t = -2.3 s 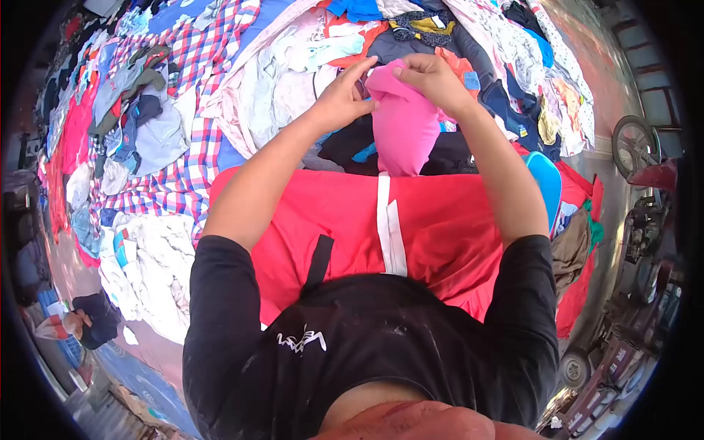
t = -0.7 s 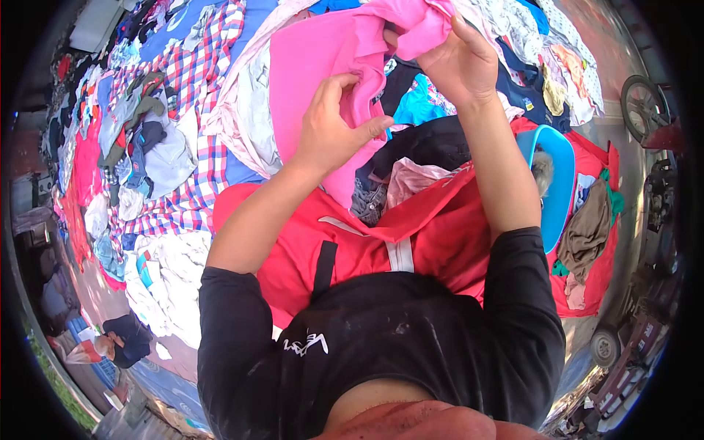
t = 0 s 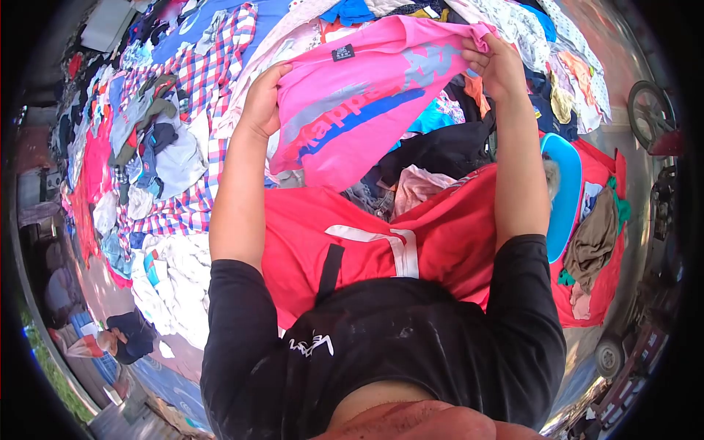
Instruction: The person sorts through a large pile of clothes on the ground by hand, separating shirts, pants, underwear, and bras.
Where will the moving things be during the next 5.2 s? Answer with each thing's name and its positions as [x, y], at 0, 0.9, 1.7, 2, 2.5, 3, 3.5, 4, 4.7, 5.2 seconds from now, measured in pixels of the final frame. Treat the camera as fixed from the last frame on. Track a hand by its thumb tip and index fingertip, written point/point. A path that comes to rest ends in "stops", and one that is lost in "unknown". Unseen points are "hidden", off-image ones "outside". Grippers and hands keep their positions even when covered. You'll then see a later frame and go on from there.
pink printed T-shirt: [361, 99] [372, 114] [352, 112] [338, 131] [396, 139] hidden hidden hidden hidden hidden
small pale blue-white cloth: hidden hidden hidden [385, 75] [385, 75] [385, 75] [385, 75] [353, 149] hidden hidden
orange shorts with blue pockets: [476, 90] [476, 90] [476, 90] [476, 90] [476, 90] [476, 90] [476, 90] [476, 90] [461, 61] [409, 65]
left hand: [287, 68]/[301, 63] [265, 64]/[281, 65] [321, 78]/[342, 76] [335, 93]/[336, 82] [300, 68]/[301, 66] [297, 59]/[301, 55] [301, 67]/[307, 64] [305, 67]/[309, 65] [320, 68]/[324, 67] [362, 97]/[347, 66]
right hand: [485, 33]/[476, 32] [482, 28]/[469, 33] [383, 82]/[371, 78] [360, 155]/[378, 151] [407, 109]/[424, 114] [408, 86]/[407, 84] [393, 105]/[391, 99] [370, 152]/[367, 153] [467, 87]/[470, 92] [422, 30]/[422, 43]

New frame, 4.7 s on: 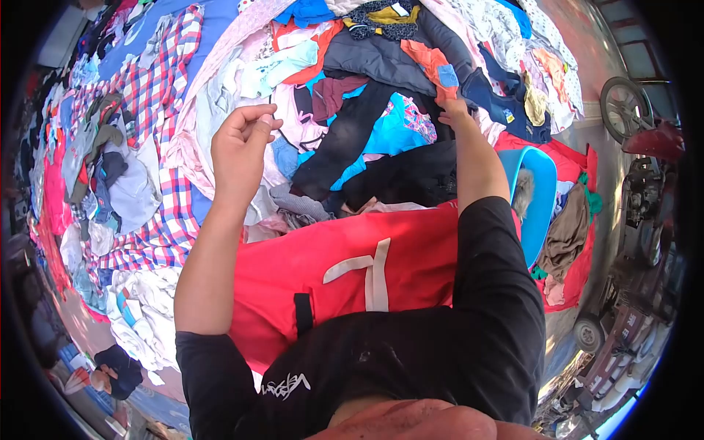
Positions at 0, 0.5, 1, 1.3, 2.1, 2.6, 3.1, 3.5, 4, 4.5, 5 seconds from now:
orange shorts with blue pockets: [435, 69] [391, 109] [350, 164] [320, 189] [346, 167] [348, 201] [332, 183] [334, 144] [361, 152] [358, 166] [347, 219]
left hand: [268, 117]/[273, 112] [324, 145]/[303, 103] [314, 165]/[336, 162] [311, 136]/[339, 142] [280, 135]/[290, 146] [270, 168]/[289, 152] [260, 150]/[283, 142] [264, 150]/[263, 141] [319, 211]/[319, 204] [325, 229]/[327, 219] [364, 297]/[367, 291]
right hand: [439, 98]/[442, 102] [408, 61]/[405, 77] [445, 87]/[434, 83] [374, 153]/[363, 105] [372, 182]/[374, 165] [395, 130]/[385, 139] [389, 144]/[376, 148] [425, 118]/[425, 112] [418, 164]/[422, 155] [414, 189]/[406, 168] [376, 272]/[364, 274]

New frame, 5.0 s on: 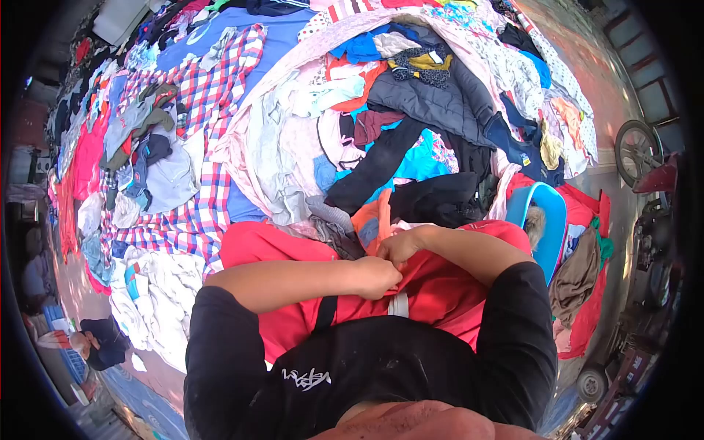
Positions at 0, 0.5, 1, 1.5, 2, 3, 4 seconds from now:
black pants with orange trim: [435, 199] [435, 199] [419, 200] [464, 139] [310, 180] [376, 179] [344, 176]
left hand: [383, 288]/[386, 285] [398, 283]/[396, 274] [387, 278]/[387, 267] [382, 185]/[376, 168] [394, 158]/[382, 149] [300, 119]/[313, 119] [315, 173]/[330, 139]
right hand: [395, 273]/[383, 276] [509, 2]/[503, 1] [446, 183]/[445, 178] [480, 66]/[479, 62] [121, 30]/[116, 2] [409, 137]/[408, 121] [376, 187]/[369, 177]

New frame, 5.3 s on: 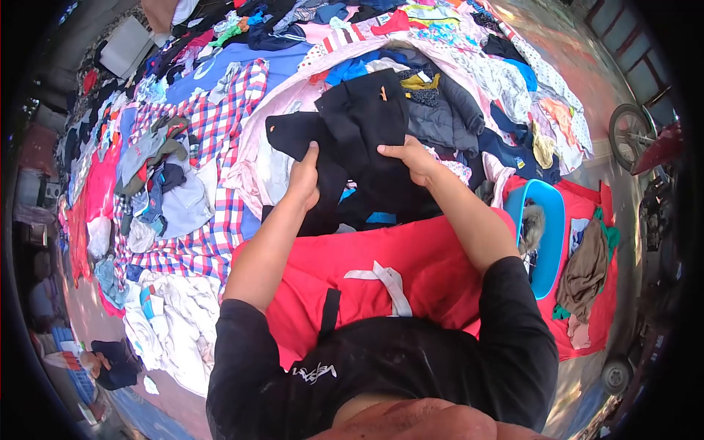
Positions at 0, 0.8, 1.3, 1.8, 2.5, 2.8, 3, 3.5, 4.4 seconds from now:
black pants with orange trim: [357, 137] [332, 207] [322, 225] hidden hidden hidden hidden hidden hidden
black garment with dark blue part: hidden [422, 208] [422, 208] [422, 208] [422, 208] [421, 216] [427, 184] [448, 120] [513, 172]
left hand: [314, 145]/[321, 146] [336, 163]/[338, 161] [288, 137]/[289, 131] [299, 127]/[299, 119] [330, 141]/[336, 139] [347, 152]/[353, 149] [358, 158]/[363, 155] [371, 178]/[366, 162] [416, 186]/[408, 166]
right hand: [381, 146]/[377, 137] [328, 214]/[333, 209] [340, 246]/[359, 238] [420, 12]/[419, 10] [425, 187]/[424, 183] [441, 213]/[439, 202] [452, 169]/[455, 162] [499, 109]/[488, 94] [550, 162]/[538, 142]

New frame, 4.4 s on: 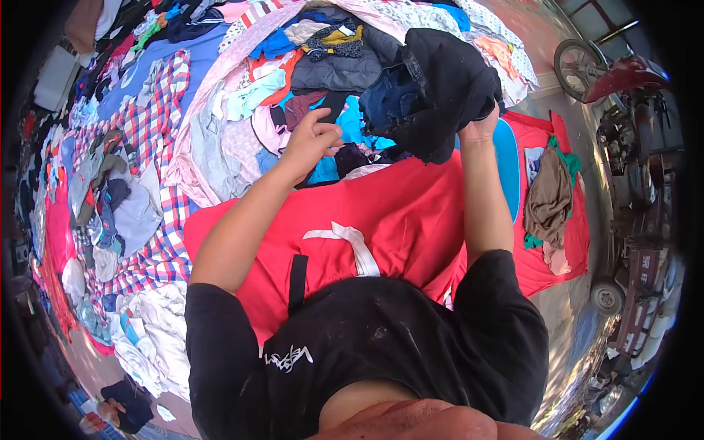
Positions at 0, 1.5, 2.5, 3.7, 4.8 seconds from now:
gray ribbed sweater: [275, 192] [275, 192] [274, 186] [360, 32] [293, 131]
left hand: [339, 130]/[330, 114] [348, 262]/[353, 253] [340, 256]/[346, 246] [356, 152]/[352, 138] [363, 234]/[370, 220]
right hand: [485, 83]/[468, 65] [349, 182]/[346, 169] [297, 188]/[301, 184] unknown

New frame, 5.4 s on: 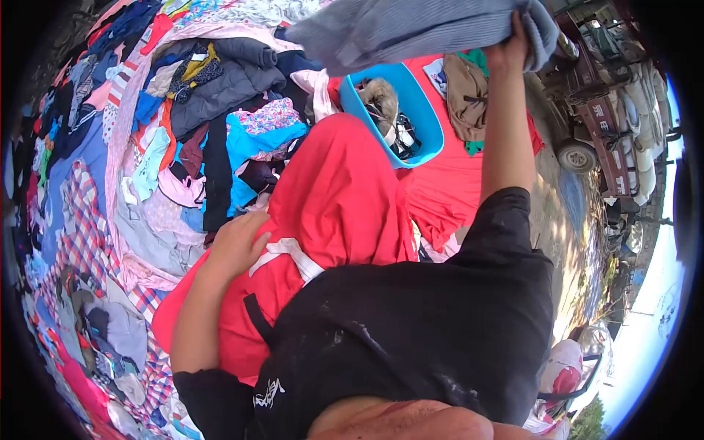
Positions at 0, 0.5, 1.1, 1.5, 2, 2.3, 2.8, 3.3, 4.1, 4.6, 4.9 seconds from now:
gray ribbed sweater: [424, 27] [395, 67] [348, 138] [348, 138] [348, 138] [348, 138] [348, 138] [348, 138] [348, 138] hidden hidden
blue denim jeans: [191, 219] [191, 219] [221, 204] [170, 192] [139, 243] stops
navy garment with gold pattern: hidden hidden hidden hidden [261, 183] [261, 177] [177, 165] [162, 199] [316, 76] [431, 92] [431, 92]
left hand: [269, 238]/[268, 220] [274, 249]/[263, 227] [295, 265]/[289, 259] [270, 242]/[263, 232] [288, 272]/[291, 262] [287, 267]/[286, 264] [211, 198]/[183, 179] [193, 179]/[194, 168] [205, 181]/[200, 168] [248, 210]/[243, 196] [260, 232]/[255, 214]
right hand: [512, 13]/[503, 5] [302, 54]/[299, 51] [228, 195]/[234, 192] [180, 93]/[180, 94] [254, 170]/[260, 167] [271, 205]/[270, 200] [145, 102]/[154, 106] [72, 75]/[72, 65] [384, 43]/[384, 28] [423, 58]/[424, 55] [252, 136]/[247, 127]

